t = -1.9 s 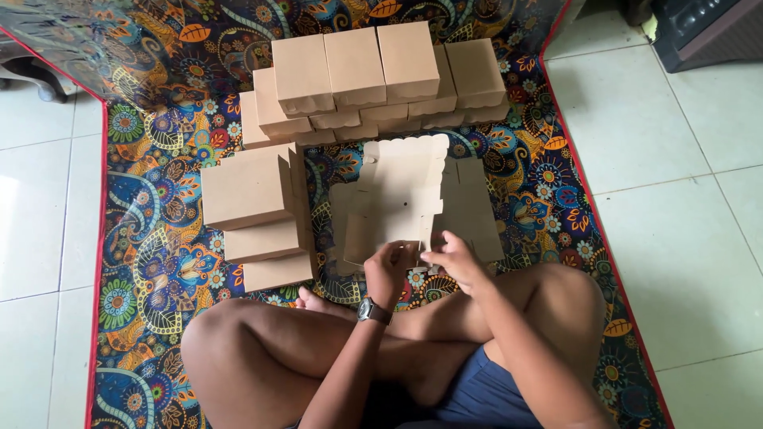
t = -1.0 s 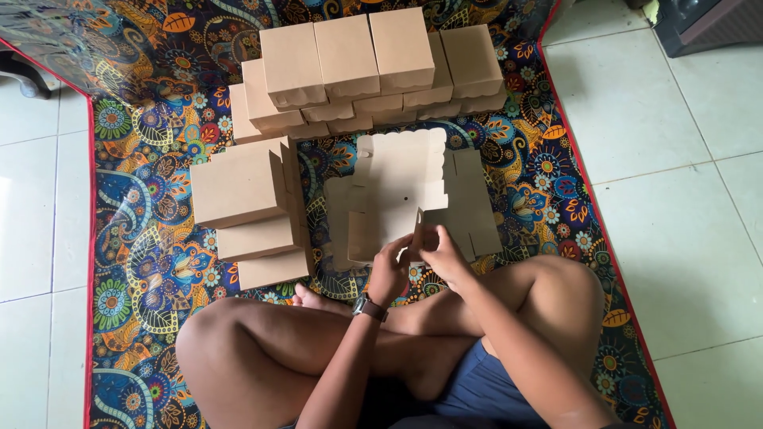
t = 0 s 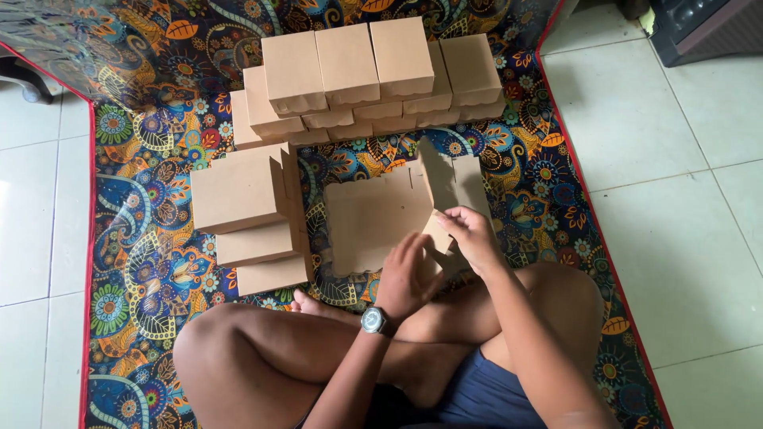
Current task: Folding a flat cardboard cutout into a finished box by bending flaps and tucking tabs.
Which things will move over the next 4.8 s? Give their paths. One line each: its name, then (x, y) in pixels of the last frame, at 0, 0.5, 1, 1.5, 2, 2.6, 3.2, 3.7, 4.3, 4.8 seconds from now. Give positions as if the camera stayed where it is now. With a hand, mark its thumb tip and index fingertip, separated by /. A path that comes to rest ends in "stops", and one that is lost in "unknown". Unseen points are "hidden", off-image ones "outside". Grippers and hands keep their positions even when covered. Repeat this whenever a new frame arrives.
brown cardboard box with scalloped lid: (439, 226) (428, 231) (423, 228) (420, 229) (420, 232) (401, 222) (386, 219) (383, 217) (384, 228) (385, 232)
left hand: (438, 275)/(424, 235) (389, 240)/(382, 242) (390, 239)/(391, 245) (398, 242)/(392, 243) (398, 251)/(400, 240) (361, 239)/(368, 231) (437, 225)/(413, 240) (407, 224)/(410, 210) (419, 243)/(421, 233) (413, 242)/(415, 233)
right hand: (440, 217)/(440, 214) (412, 239)/(416, 227) (400, 253)/(398, 241) (400, 244)/(406, 236) (401, 251)/(400, 244) (424, 232)/(445, 214) (403, 246)/(427, 226) (417, 252)/(428, 237) (428, 237)/(427, 242) (430, 230)/(424, 239)

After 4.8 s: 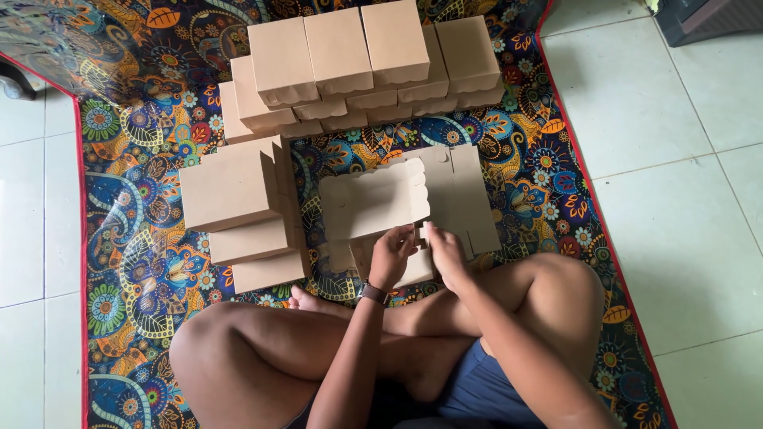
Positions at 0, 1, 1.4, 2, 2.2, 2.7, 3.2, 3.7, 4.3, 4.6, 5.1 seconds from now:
brown cardboard box with scalloped lid: (381, 229) (395, 225) (417, 235) (421, 239) (421, 232) (419, 222) (419, 226) (422, 225) (425, 227) (408, 226) (378, 223)
left hand: (410, 239)/(411, 229) (342, 209)/(334, 203) (403, 227)/(405, 223) (404, 226)/(405, 225) (403, 226)/(406, 225) (407, 229)/(405, 225) (412, 231)/(414, 217) (423, 234)/(407, 215) (412, 230)/(403, 211) (364, 215)/(359, 200) (411, 225)/(401, 224)
right hand: (427, 226)/(421, 235) (424, 223)/(444, 209) (442, 209)/(431, 225) (437, 224)/(436, 237) (427, 227)/(426, 234) (413, 231)/(413, 235) (418, 231)/(417, 231) (420, 231)/(427, 232) (412, 226)/(415, 229) (448, 208)/(467, 192) (416, 227)/(416, 228)

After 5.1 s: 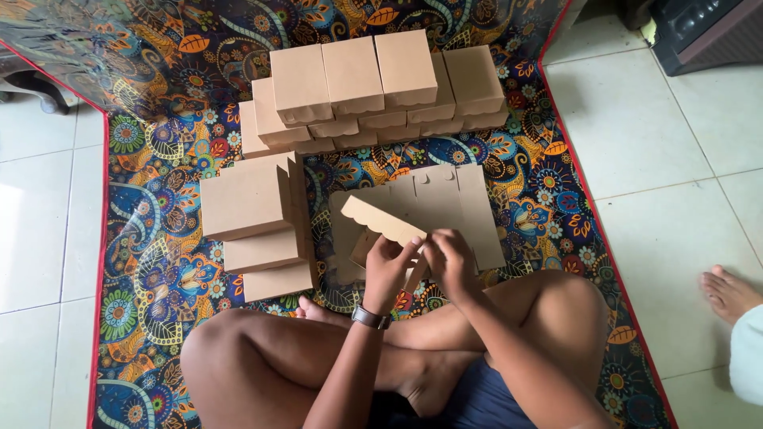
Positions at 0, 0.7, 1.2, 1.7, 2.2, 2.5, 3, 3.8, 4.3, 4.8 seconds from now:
brown cardboard box with scalloped lid: (387, 236) (385, 227) (387, 227) (392, 234) (412, 233) (401, 228) (402, 230) (402, 236) stops
left hand: (419, 238)/(409, 237) (414, 243)/(416, 240) (421, 246)/(416, 230) (439, 257)/(432, 248) (374, 232)/(366, 198) (363, 233)/(365, 201) (366, 239)/(364, 214) (365, 243)/(374, 229) (363, 255)/(384, 228) (392, 250)/(372, 245)
right hand: (424, 240)/(424, 241) (422, 242)/(426, 247) (427, 238)/(426, 241) (423, 253)/(426, 219) (460, 215)/(456, 197) (429, 212)/(435, 186) (439, 223)/(429, 192) (451, 227)/(427, 226) (436, 253)/(430, 236) (423, 228)/(428, 212)

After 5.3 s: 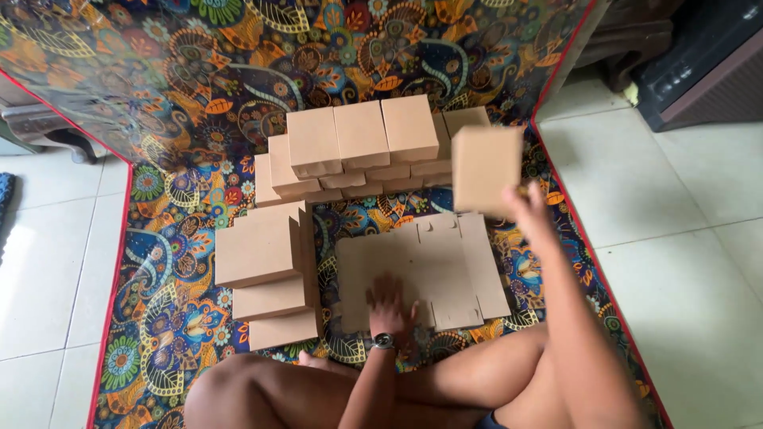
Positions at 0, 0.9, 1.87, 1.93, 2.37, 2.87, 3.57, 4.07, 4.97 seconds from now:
brown cardboard box with scalloped lid: (486, 170) (468, 125) stops
left hand: (417, 299)/(397, 276) (422, 308)/(401, 280) (423, 308)/(402, 281) (424, 308)/(402, 281) (424, 303)/(402, 276) (420, 307)/(402, 277) (431, 340)/(429, 320) (434, 320)/(434, 319) (451, 345)/(446, 323)
right hand: (499, 185)/(509, 189) (484, 124)/(487, 135) (484, 131)/(490, 129) (483, 131)/(490, 129) (496, 143)/(464, 150) unknown

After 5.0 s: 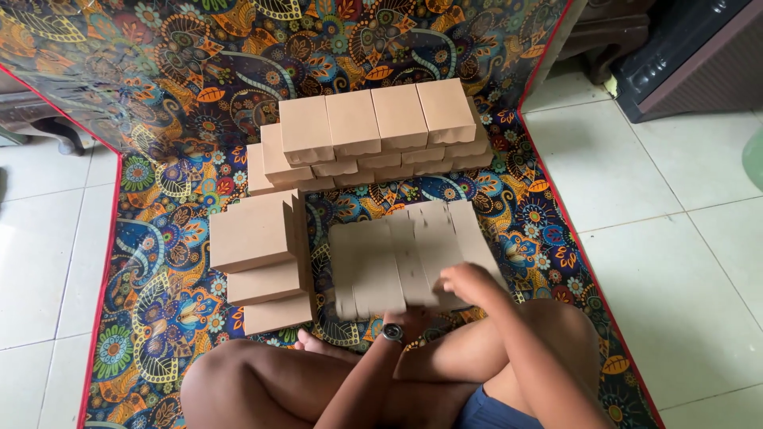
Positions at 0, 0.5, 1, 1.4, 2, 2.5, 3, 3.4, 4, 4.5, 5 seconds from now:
flat die-cut cardboard sheet: (411, 257) (445, 231) (408, 252) (400, 250) (396, 250) (396, 248) (396, 249) (394, 248) (394, 247) (394, 249) (385, 252)
left hand: (435, 312)/(430, 292) (422, 285)/(415, 269) (374, 285)/(365, 272) (386, 273)/(379, 269) (417, 298)/(416, 281) (417, 299)/(414, 276) (416, 295)/(414, 275) (413, 294)/(411, 275) (418, 309)/(410, 279) (418, 310)/(409, 279) (388, 296)/(381, 278)
right hand: (448, 284)/(441, 277) (464, 240)/(472, 258) (428, 271)/(437, 258) (433, 277)/(432, 260) (432, 267)/(431, 254) (439, 287)/(435, 276) (456, 300)/(460, 282) (458, 303)/(463, 288) (454, 315)/(438, 291) (451, 322)/(454, 329) (409, 317)/(406, 291)

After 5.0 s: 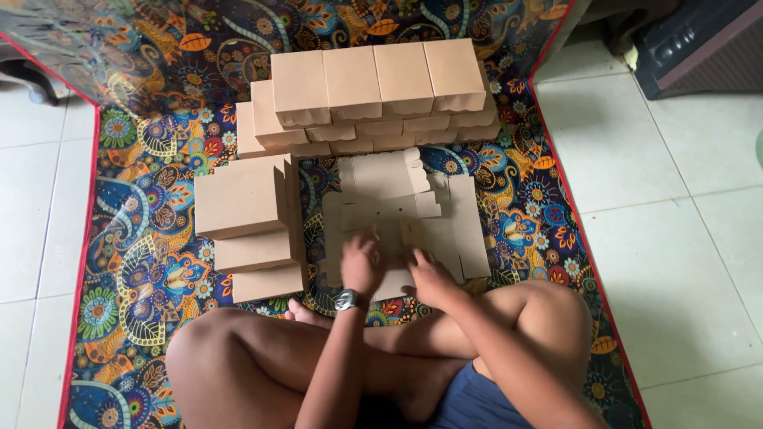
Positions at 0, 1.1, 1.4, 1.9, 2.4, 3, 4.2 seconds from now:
flat die-cut cardboard sheet: (386, 222) (389, 223) (389, 221) (381, 221) (386, 224) (391, 248) (394, 240)
left hand: (387, 266)/(380, 248) (369, 272)/(371, 257) (372, 284)/(370, 256) (377, 307)/(370, 261) (382, 257)/(375, 252) (361, 264)/(346, 275) (397, 256)/(406, 234)
right hand: (408, 288)/(405, 262) (392, 294)/(404, 279) (397, 295)/(398, 274) (401, 295)/(398, 273) (411, 257)/(417, 248) (437, 250)/(450, 244) (428, 252)/(420, 228)

